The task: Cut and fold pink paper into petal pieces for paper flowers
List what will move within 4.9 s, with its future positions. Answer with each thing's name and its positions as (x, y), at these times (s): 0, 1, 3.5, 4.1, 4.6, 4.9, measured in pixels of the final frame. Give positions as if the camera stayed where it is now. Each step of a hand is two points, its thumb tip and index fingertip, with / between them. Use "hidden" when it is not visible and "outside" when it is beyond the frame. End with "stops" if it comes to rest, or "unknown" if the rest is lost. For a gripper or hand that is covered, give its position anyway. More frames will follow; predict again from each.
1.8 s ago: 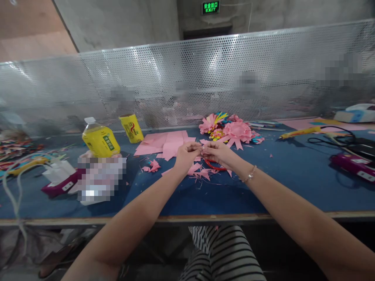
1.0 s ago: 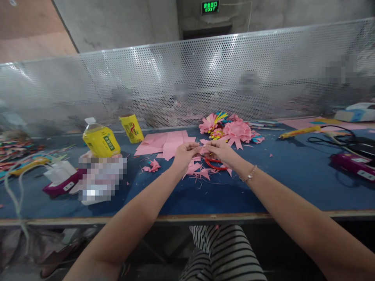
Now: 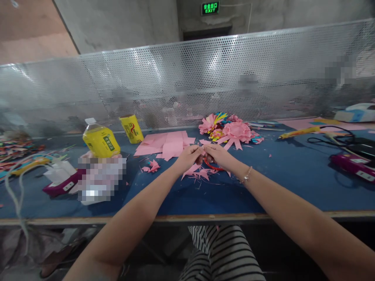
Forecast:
scissors with red and yellow handles: (213, 165) (206, 156) (217, 153) (226, 157) stops
left hand: (206, 147)/(203, 155) (160, 157)/(159, 155) (189, 165)/(192, 164) (181, 154)/(178, 150) (196, 157)/(195, 155) (198, 157)/(196, 148)
right hand: (202, 147)/(206, 156) (206, 162)/(205, 156) (216, 156)/(216, 152) (206, 158)/(202, 150) (202, 160)/(200, 161) (205, 154)/(204, 155)

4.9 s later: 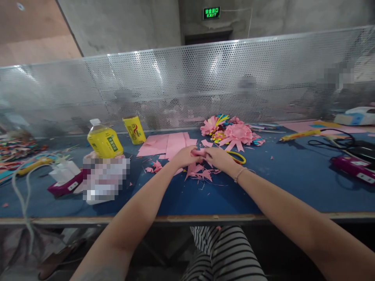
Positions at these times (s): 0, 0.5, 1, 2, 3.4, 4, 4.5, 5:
pink paper square: (199, 153) (201, 145) (197, 142) (200, 146) (201, 153) (199, 152) (202, 154) (202, 156)
left hand: (200, 158)/(198, 149) (193, 146)/(191, 145) (188, 141)/(185, 142) (210, 153)/(209, 146) (196, 144)/(196, 144) (197, 144)/(197, 143) stops
right hand: (208, 155)/(206, 157) (214, 146)/(215, 145) (213, 150)/(211, 149) (205, 152)/(200, 142) (206, 153)/(199, 149) (203, 156)/(197, 154) (205, 148)/(205, 153) (203, 152)/(206, 157)

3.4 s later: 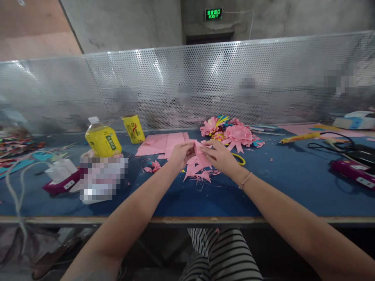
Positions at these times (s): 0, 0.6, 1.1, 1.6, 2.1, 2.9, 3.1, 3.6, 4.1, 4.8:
right hand: (205, 154)/(198, 150) (202, 157)/(196, 155) (205, 149)/(204, 154) (203, 153)/(205, 158) (201, 155)/(208, 160) (200, 158)/(205, 162) (200, 158)/(205, 162) (199, 159)/(206, 162) (201, 158)/(208, 161) (203, 157)/(210, 160)

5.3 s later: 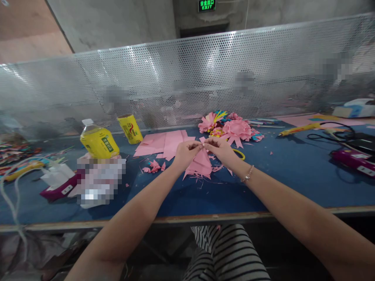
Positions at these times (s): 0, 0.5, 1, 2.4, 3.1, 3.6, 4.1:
pink paper square: (200, 158) (202, 160) (201, 160) (203, 156) (194, 149) (197, 144) (204, 154)
left hand: (203, 146)/(204, 146) (206, 148)/(207, 148) (205, 146)/(204, 147) (203, 144)/(203, 145) (187, 135)/(187, 136) (191, 136)/(191, 137) (202, 147)/(201, 149)
right hand: (204, 145)/(205, 145) (207, 144)/(208, 145) (205, 143)/(206, 146) (206, 145)/(213, 152) (203, 148)/(208, 156) (207, 143)/(212, 151) (207, 142)/(209, 147)

